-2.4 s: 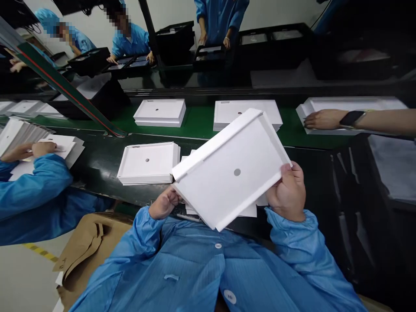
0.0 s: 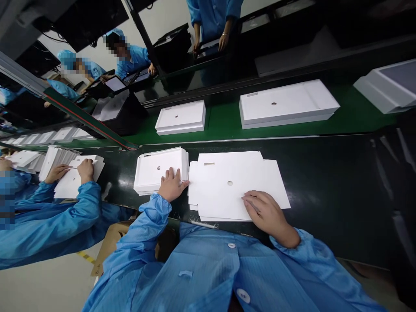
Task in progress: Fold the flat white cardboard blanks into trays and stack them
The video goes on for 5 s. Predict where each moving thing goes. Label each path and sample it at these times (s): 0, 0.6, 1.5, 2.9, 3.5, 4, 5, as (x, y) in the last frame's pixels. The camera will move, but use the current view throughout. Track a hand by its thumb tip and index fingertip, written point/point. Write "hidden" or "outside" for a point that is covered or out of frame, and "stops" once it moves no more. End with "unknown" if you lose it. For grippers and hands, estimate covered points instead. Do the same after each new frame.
white cardboard blank: (230, 183) (230, 183) (230, 183) (227, 202) (229, 202) stops
left hand: (188, 181)/(179, 169) (191, 174)/(181, 164) (211, 160)/(209, 155) (223, 183)/(222, 169) (229, 182)/(228, 179) (230, 177)/(227, 177) (228, 176)/(229, 170)
right hand: (246, 203)/(240, 199) (248, 204)/(240, 202) (251, 201)/(245, 198) (228, 195)/(235, 174) (237, 183)/(237, 178) (235, 179)/(238, 180) (236, 177)/(238, 171)

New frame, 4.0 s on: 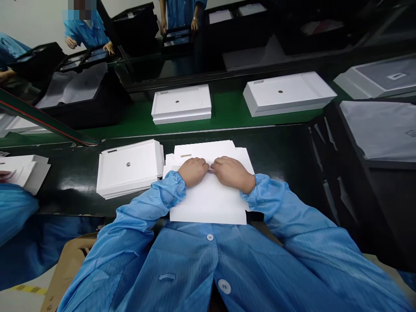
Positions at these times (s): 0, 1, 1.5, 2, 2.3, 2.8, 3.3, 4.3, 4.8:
white cardboard blank: (208, 194) (208, 196) (207, 196) (208, 193) (208, 193) (208, 193) (208, 192) (214, 201) (215, 201)
left hand: (206, 169)/(204, 170) (205, 168)/(205, 162) (204, 169)/(204, 165) (204, 168)/(204, 163) (204, 167)/(204, 162) (205, 167)/(205, 163) (203, 167)/(204, 162) (192, 173)/(193, 165) (189, 168)/(193, 164)
right hand: (211, 170)/(214, 172) (212, 169)/(213, 163) (215, 169)/(216, 164) (227, 171)/(223, 161) (225, 169)/(223, 157) (226, 169)/(223, 159) (228, 169)/(227, 159) (199, 177)/(200, 162) (198, 172)/(198, 164)

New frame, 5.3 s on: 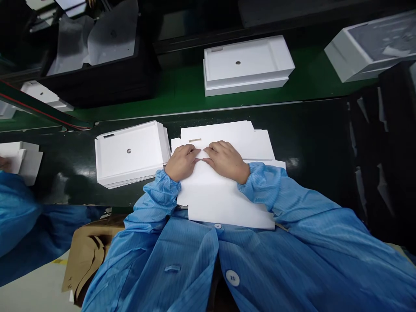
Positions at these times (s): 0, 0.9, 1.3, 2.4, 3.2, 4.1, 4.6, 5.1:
left hand: (199, 158)/(200, 151) (196, 158)/(201, 153) (197, 158)/(200, 154) (201, 160)/(200, 157) (200, 159)/(198, 160) (203, 171)/(201, 160) (208, 171)/(207, 155) (210, 168)/(209, 154)
right hand: (203, 159)/(205, 153) (203, 160)/(204, 154) (205, 165)/(204, 153) (211, 162)/(209, 155) (215, 156)/(215, 158) (213, 184)/(210, 155) (216, 176)/(216, 152) (246, 171)/(244, 153)

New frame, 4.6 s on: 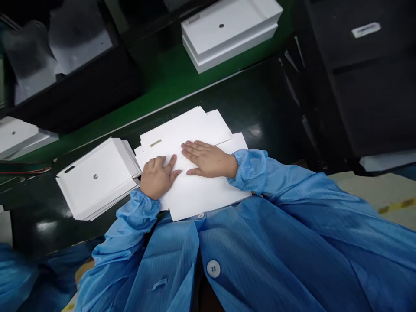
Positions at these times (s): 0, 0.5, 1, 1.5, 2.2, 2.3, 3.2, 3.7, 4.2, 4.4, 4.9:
white cardboard blank: (200, 184) (202, 178) (202, 174) (201, 173) (201, 175) (201, 174) (203, 176) (199, 176) (191, 179) stops
left hand: (180, 171)/(176, 156) (181, 169)/(177, 154) (179, 166)/(177, 152) (167, 157)/(168, 151) (167, 160)/(170, 152) (165, 161)/(169, 153) (181, 152)/(179, 153) (180, 155)/(177, 157) (184, 157)/(183, 151) (188, 154)/(189, 154) (186, 154)/(188, 153)
right hand: (188, 174)/(182, 151) (212, 160)/(207, 143) (205, 161)/(205, 142) (208, 147)/(200, 141) (209, 148)/(199, 140) (208, 148)/(198, 140) (188, 151)/(193, 150) (191, 153)/(197, 149) (200, 146)/(203, 148) (200, 147)/(205, 149) (208, 142)/(209, 145)

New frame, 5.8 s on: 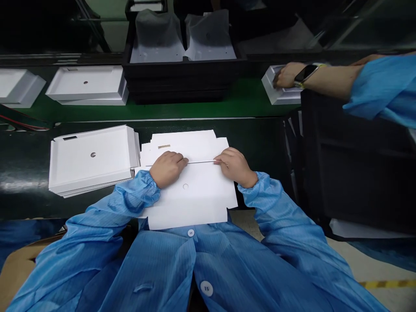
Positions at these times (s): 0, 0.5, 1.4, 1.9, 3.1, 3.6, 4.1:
white cardboard blank: (186, 187) (187, 189) (199, 187) (197, 190) (194, 175) (182, 164) (184, 173)
left hand: (182, 163)/(187, 162) (183, 164)/(187, 164) (164, 169)/(164, 167) (158, 168)/(163, 169) (153, 166)/(138, 144) (154, 130)/(157, 125) (179, 134)/(185, 123)
right hand: (216, 159)/(214, 163) (211, 165)/(209, 163) (215, 163)/(210, 161) (176, 169)/(182, 170) (234, 154)/(230, 158) (224, 167)/(225, 171) (198, 135)/(198, 133)

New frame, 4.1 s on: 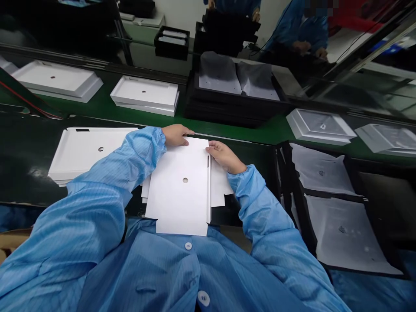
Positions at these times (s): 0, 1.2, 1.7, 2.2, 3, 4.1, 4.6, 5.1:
white cardboard blank: (185, 180) (178, 197) (177, 198) (179, 198) (179, 197) (179, 187) (192, 171) (185, 184)
left hand: (186, 144)/(193, 135) (178, 171)/(174, 167) (173, 165)/(177, 163) (173, 161)/(177, 161) (177, 155)/(177, 149) (172, 153)/(178, 151) (165, 164)/(158, 146) (165, 160)/(169, 156)
right hand: (204, 147)/(204, 146) (191, 172)/(196, 167) (188, 166)/(188, 163) (191, 159)/(188, 161) (187, 156)/(187, 150) (203, 155)/(198, 155) (225, 157)/(223, 157) (213, 163)/(216, 154)

